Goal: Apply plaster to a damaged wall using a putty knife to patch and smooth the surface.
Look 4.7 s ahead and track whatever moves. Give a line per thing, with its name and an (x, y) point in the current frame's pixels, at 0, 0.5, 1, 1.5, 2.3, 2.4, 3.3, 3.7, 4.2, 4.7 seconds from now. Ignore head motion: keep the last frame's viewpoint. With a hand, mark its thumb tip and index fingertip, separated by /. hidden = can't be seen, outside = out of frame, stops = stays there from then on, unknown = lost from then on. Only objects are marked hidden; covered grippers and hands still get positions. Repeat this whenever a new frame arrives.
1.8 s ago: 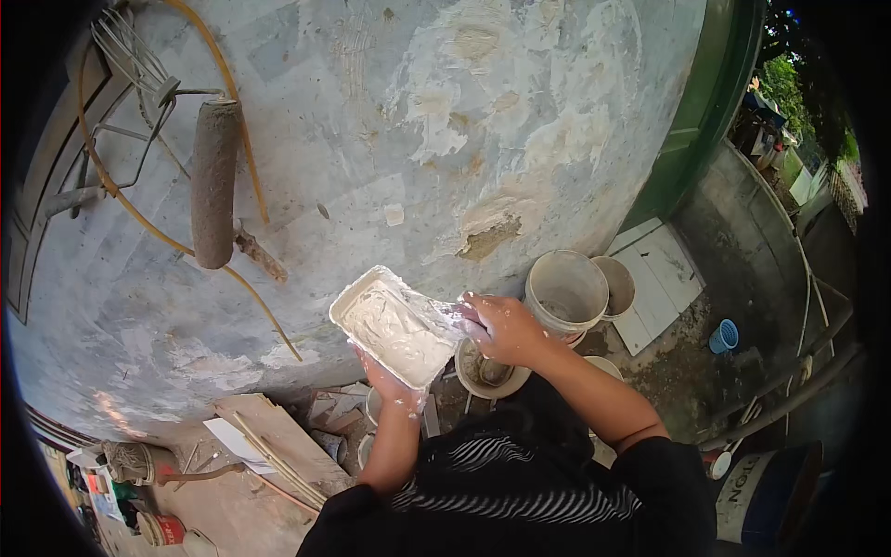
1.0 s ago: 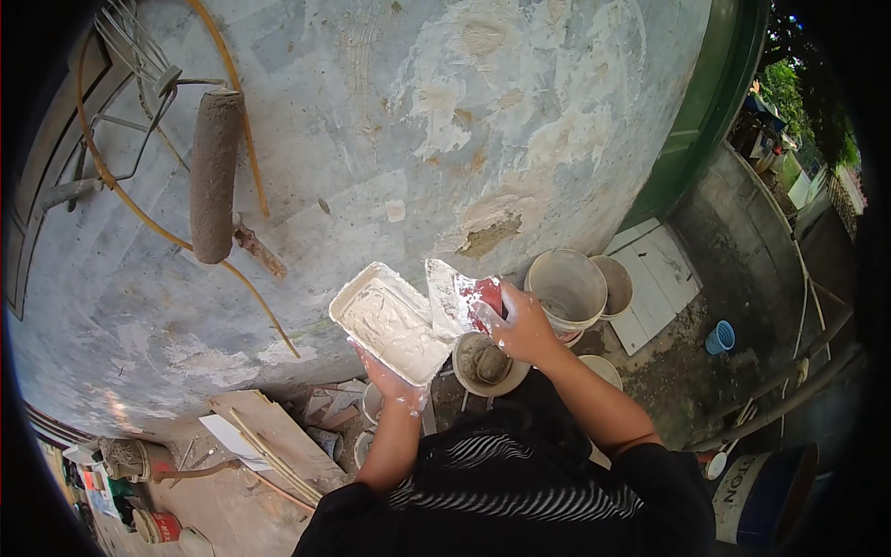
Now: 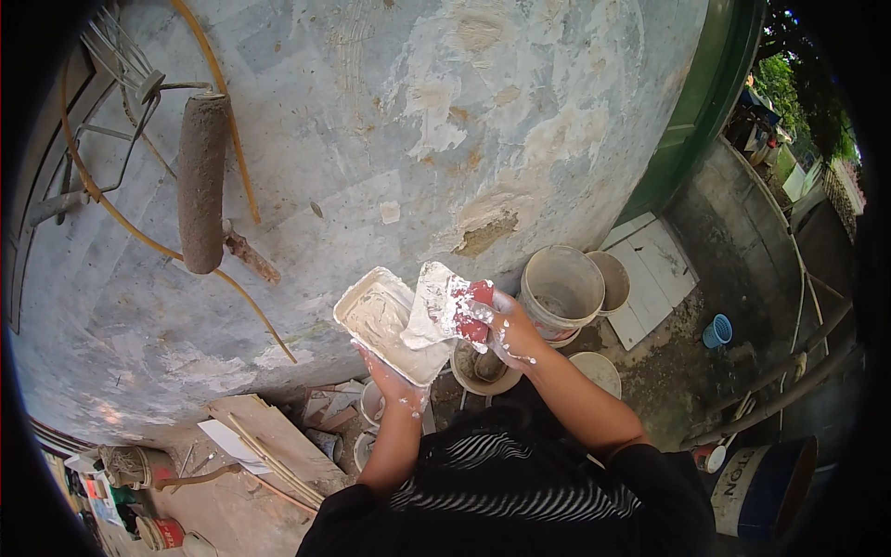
white rectangular plaster tub: (390, 323) (389, 319) (392, 319) (407, 318) (402, 328) (401, 329) (387, 334) (385, 343) (385, 351) (385, 351)
red-handled putty knife: (450, 308) (449, 331) (452, 329) (473, 302) (536, 254) (538, 255) (525, 211) (520, 229) stops
right hand: (472, 302)/(460, 293) (464, 330)/(455, 318) (471, 324)/(459, 316) (493, 303)/(484, 291) (548, 262)/(546, 252) (549, 260)/(547, 252) (530, 197)/(524, 198) (525, 213)/(519, 215) (533, 213)/(526, 217) (531, 207)/(525, 211)

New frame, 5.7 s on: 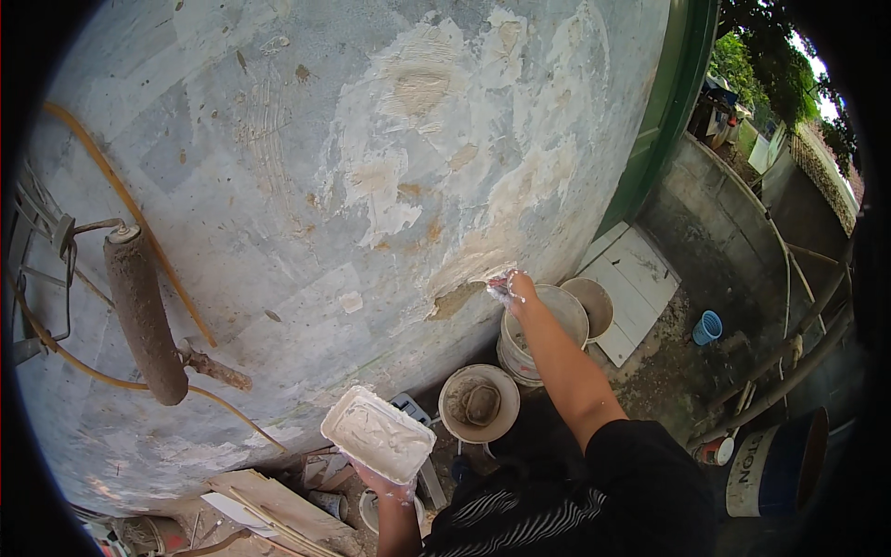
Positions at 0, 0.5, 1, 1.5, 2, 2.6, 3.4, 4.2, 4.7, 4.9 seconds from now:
white rectangular plaster tub: (377, 434) (379, 435) (380, 434) (382, 433) (381, 447) (386, 445) (395, 435) (382, 439) (387, 416) (383, 415)
red-handled putty knife: (501, 284) (507, 270) (503, 280) (514, 283) (478, 300) (481, 306) (486, 282) (511, 273) (525, 340) (477, 384)
left hand: (347, 446)/(362, 419) (350, 445)/(366, 418) (352, 442)/(367, 414) (352, 443)/(369, 416) (349, 455)/(364, 428) (349, 452)/(366, 424) (359, 439)/(386, 410) (350, 448)/(367, 420) (350, 426)/(370, 393) (343, 431)/(360, 395)
right hand: (504, 271)/(497, 271) (514, 255)/(505, 256) (508, 265)/(501, 265) (522, 279)/(516, 277) (477, 307)/(474, 305) (484, 312)/(480, 308) (488, 295)/(486, 292) (520, 273)/(517, 269) (539, 353)/(534, 335) (498, 400)/(493, 388)

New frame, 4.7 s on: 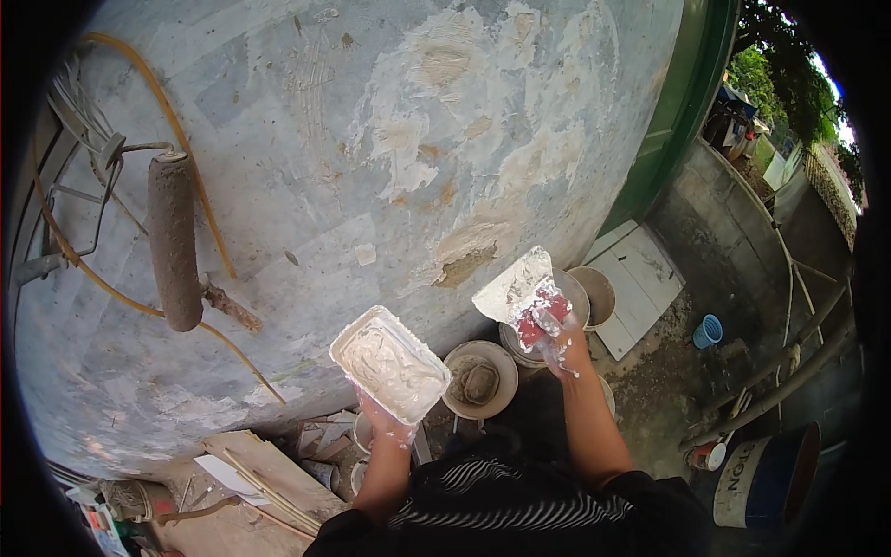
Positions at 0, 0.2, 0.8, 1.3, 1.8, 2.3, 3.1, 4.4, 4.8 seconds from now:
white rectangular plaster tub: (390, 365) (386, 362) (370, 368) (367, 368) (360, 357) (367, 356) (371, 362) (372, 377) (369, 383)
red-handled putty knife: (526, 298) (479, 332) (423, 389) (413, 388) (420, 369) (422, 371) (424, 369) (517, 271) (508, 253)
left hand: (353, 372)/(376, 342) (346, 375)/(365, 342) (329, 389)/(347, 353) (330, 390)/(345, 354) (325, 384)/(339, 348) (333, 380)/(349, 348) (340, 384)/(356, 351) (339, 387)/(359, 359) (335, 394)/(353, 367)
right hand: (538, 311)/(534, 295) (497, 349)/(493, 338) (445, 402)/(444, 384) (436, 399)/(431, 384) (439, 382)/(431, 370) (439, 375)/(428, 366) (447, 368)/(436, 360) (522, 272)/(518, 270) (511, 245)/(514, 245)

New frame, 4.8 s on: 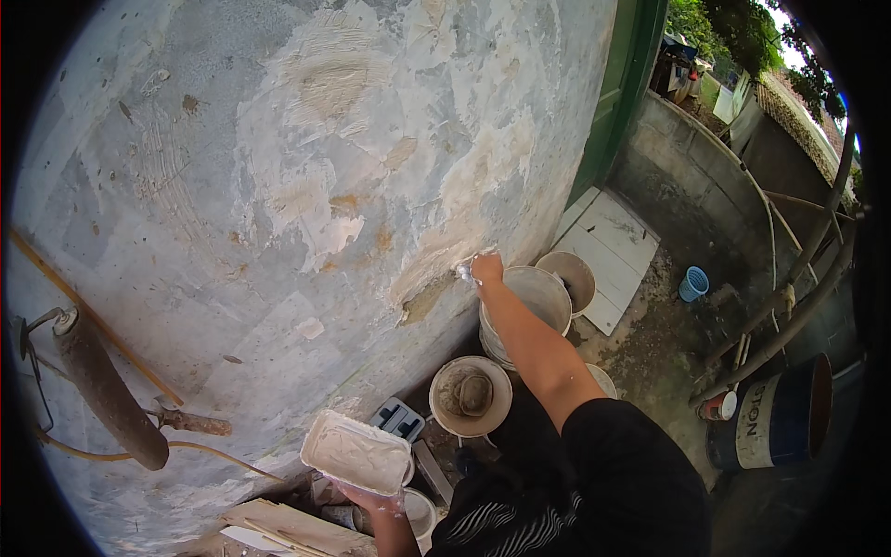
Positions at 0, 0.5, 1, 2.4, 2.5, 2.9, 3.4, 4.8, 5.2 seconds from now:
white rectangular plaster tub: (356, 453) (366, 448) (370, 447) (374, 454) (374, 452) (375, 454) (375, 456) (381, 457) (386, 461)
red-handled putty knife: (472, 265) (492, 278) (480, 264) (474, 264) (478, 260) (472, 261) (486, 278) (491, 270) (470, 290)
left hand: (326, 473)/(335, 440) (337, 466)/(346, 434) (339, 465)/(349, 433) (343, 469)/(353, 439) (344, 469)/(353, 438) (345, 470)/(354, 440) (345, 473)/(355, 442) (348, 474)/(359, 444) (361, 470)/(367, 444)
right hand: (473, 256)/(476, 254) (495, 276)/(492, 274) (483, 263)/(479, 258) (476, 262)/(471, 255) (483, 262)/(478, 257) (474, 258)/(469, 255) (487, 278)/(491, 275) (496, 278)/(493, 270) (473, 296)/(468, 295)

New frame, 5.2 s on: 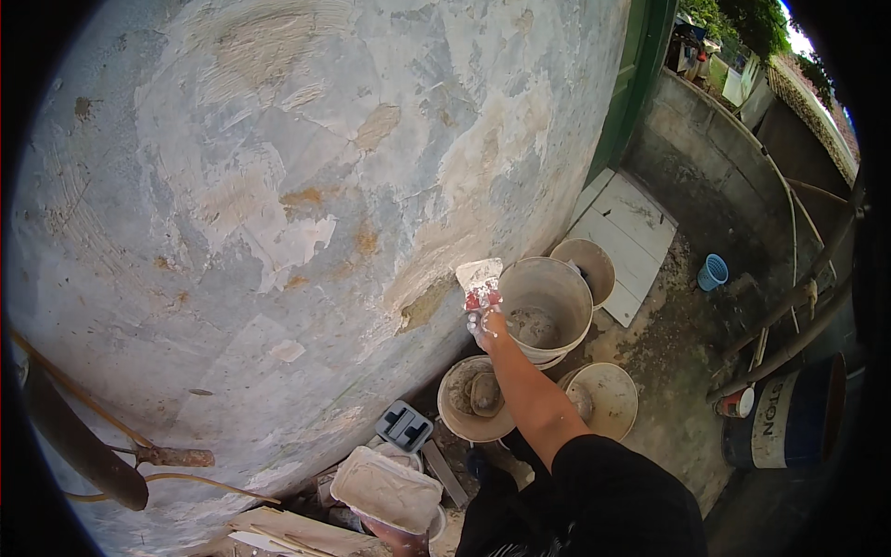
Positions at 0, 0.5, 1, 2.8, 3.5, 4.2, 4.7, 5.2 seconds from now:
white rectangular plaster tub: (386, 490) (397, 484) (402, 491) (348, 469) (346, 497) (383, 494) (381, 480) (367, 480)
red-handled putty knife: (480, 287) (470, 291) (468, 303) (484, 420) (367, 477) (351, 492) (347, 479) (336, 481)
left hand: (358, 501)/(364, 470) (421, 479)/(394, 458) (382, 498)/(388, 466) (309, 494)/(313, 455) (303, 522)/(304, 479) (330, 513)/(351, 463) (327, 507)/(346, 457) (321, 505)/(336, 455)
right hand: (484, 294)/(478, 292) (467, 304)/(469, 299) (468, 315)/(467, 317) (513, 429)/(501, 417) (417, 498)/(411, 473) (383, 494)/(347, 455) (372, 484)/(348, 441) (370, 488)/(334, 454)

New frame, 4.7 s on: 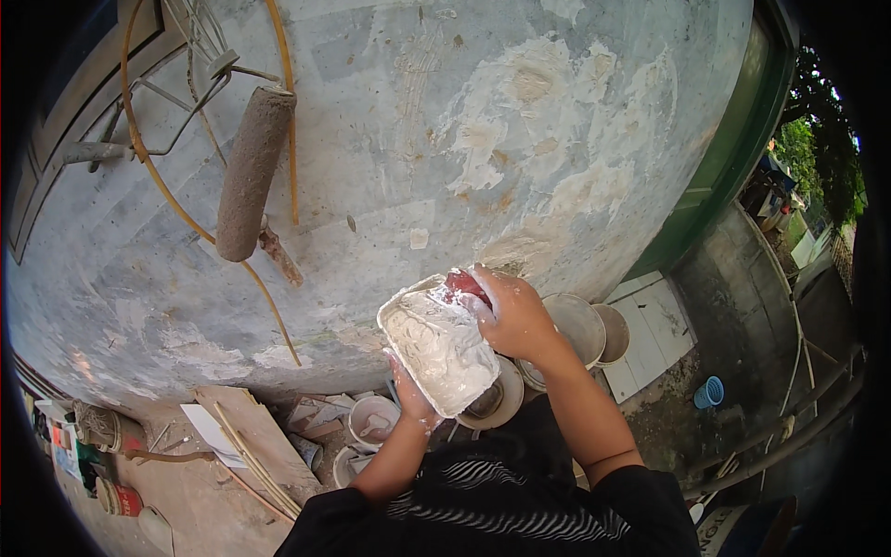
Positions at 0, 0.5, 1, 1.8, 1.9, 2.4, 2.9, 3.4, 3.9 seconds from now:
red-handled putty knife: (452, 301) (446, 298) (432, 301) (427, 295) (425, 295) (445, 277) (464, 276) (463, 301) (469, 288)
right hand: (470, 307)/(471, 275) (465, 311)/(460, 277) (450, 304)/(446, 274) (455, 305)/(446, 271) (453, 306)/(441, 270) (467, 281)/(472, 256) (477, 300)/(479, 283) (483, 313)/(484, 299) (487, 304)/(485, 288)

